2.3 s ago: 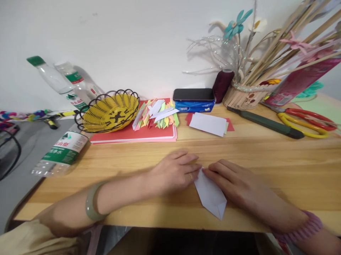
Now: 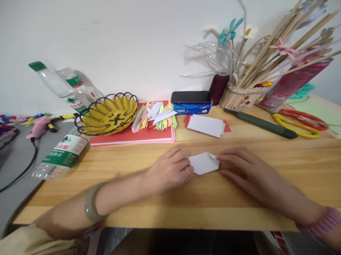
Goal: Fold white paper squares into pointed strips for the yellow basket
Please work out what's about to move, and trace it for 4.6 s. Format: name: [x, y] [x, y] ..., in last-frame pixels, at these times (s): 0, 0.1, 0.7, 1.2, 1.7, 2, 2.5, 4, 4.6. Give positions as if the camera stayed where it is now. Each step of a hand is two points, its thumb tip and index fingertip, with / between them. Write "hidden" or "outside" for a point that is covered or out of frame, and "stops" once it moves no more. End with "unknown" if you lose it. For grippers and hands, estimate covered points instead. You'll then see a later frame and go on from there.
left hand: [195, 170]/[189, 171] [196, 171]/[190, 172] [193, 167]/[193, 171] [196, 168]/[193, 171] [195, 166]/[191, 169] [195, 166]/[190, 169] [195, 166]/[200, 163] [185, 176]/[193, 173] [204, 160]/[208, 157]
right hand: [223, 169]/[215, 163] [223, 166]/[214, 164] [220, 164]/[217, 168] [216, 161]/[218, 166] [215, 161]/[219, 166] [215, 160]/[219, 166] [215, 160]/[218, 164] [244, 183]/[219, 168] [224, 184]/[203, 173]

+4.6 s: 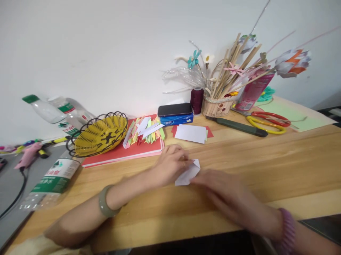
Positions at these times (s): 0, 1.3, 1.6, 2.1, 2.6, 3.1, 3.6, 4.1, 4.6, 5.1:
white paper with folded pointed ends: [188, 174] [186, 169] [185, 168] [185, 168] [185, 168] [184, 169] [185, 169] [182, 170] [183, 167] [185, 166]
left hand: [190, 166]/[194, 163] [178, 177]/[176, 176] [177, 173]/[176, 175] [176, 170]/[174, 174] [177, 171]/[174, 174] [176, 169]/[173, 173] [175, 168]/[179, 166] [177, 175]/[181, 169] [166, 170]/[178, 167] [171, 183]/[183, 173]
right hand: [207, 186]/[188, 179] [198, 170]/[195, 170] [195, 166]/[196, 170] [196, 165]/[198, 171] [193, 164]/[197, 170] [193, 165]/[196, 171] [195, 167]/[189, 163] [194, 188]/[182, 169] [193, 194]/[181, 170] [195, 195]/[180, 169]

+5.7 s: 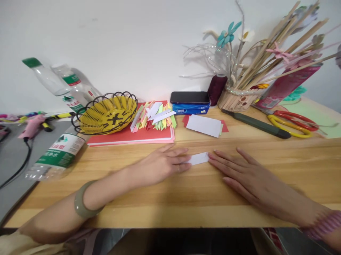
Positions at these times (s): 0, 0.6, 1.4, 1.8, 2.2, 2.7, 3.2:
left hand: [179, 168]/[191, 167] [192, 168]/[187, 169] [187, 160]/[192, 157] [192, 167]/[195, 161] [186, 169]/[184, 166] [184, 171]/[181, 167] [181, 165]/[186, 158]
right hand: [224, 179]/[208, 160] [209, 169]/[200, 167] [210, 156]/[210, 160] [215, 171]/[202, 162] [231, 174]/[208, 163] [234, 175]/[209, 163] [217, 167]/[208, 168]

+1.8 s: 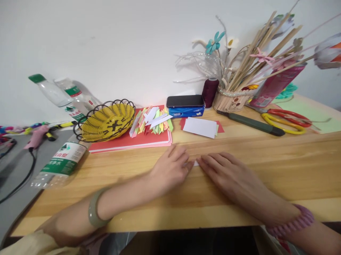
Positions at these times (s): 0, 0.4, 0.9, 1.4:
left hand: [189, 168]/[192, 163] [183, 170]/[182, 167] [180, 173]/[178, 169] [178, 167]/[183, 160]
right hand: [211, 171]/[198, 164] [226, 174]/[204, 164] [230, 174]/[206, 164] [213, 168]/[205, 169]

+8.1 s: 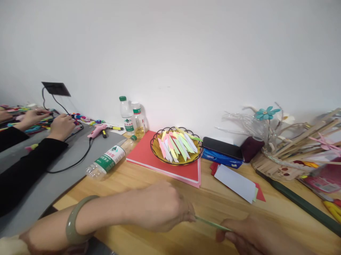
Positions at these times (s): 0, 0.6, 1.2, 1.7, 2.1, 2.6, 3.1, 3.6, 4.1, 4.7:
yellow woven basket: [176, 147] [176, 147] [152, 138] [178, 145] [181, 148] stops
folded pale pink paper strip: hidden hidden [187, 143] [191, 134] hidden hidden hidden hidden hidden hidden
white rectangular paper sheet: [235, 183] [235, 183] [235, 183] [235, 183] [235, 179] [239, 172] [241, 176] [242, 178] [268, 178] [241, 225]
left hand: [189, 214]/[189, 222] [180, 167]/[180, 165] [157, 157]/[160, 157] [181, 167]/[184, 165] [206, 182]/[211, 175] [222, 207]/[225, 202] [218, 209]/[226, 202] [213, 207]/[225, 202] [220, 208]/[237, 205] [219, 222]/[218, 224]
right hand: [228, 231]/[221, 237] [206, 142]/[205, 133] [183, 153]/[184, 147] [207, 130]/[200, 130] [234, 187]/[231, 176] [242, 184]/[240, 176] [240, 188]/[238, 177] [240, 192]/[237, 181] [252, 185]/[250, 173] [238, 237]/[228, 229]

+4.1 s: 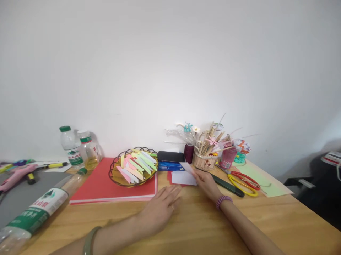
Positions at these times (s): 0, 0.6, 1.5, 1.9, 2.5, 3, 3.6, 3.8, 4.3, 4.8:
white rectangular paper sheet: [188, 169] [179, 211] [174, 214] [174, 212] stops
left hand: [171, 208]/[181, 198] [169, 220]/[170, 223] [162, 223]/[165, 226] [161, 221]/[163, 225] [161, 218]/[163, 222] [161, 215]/[162, 221] [161, 209]/[161, 215] [161, 213]/[161, 211] [159, 212]/[162, 212] [159, 213]/[162, 213]
right hand: [188, 178]/[187, 169] [183, 224]/[176, 222] [181, 224]/[182, 229] [183, 220]/[184, 227] [186, 216]/[188, 222] [187, 213]/[191, 221] [187, 213]/[188, 213] [188, 213]/[190, 214] stops

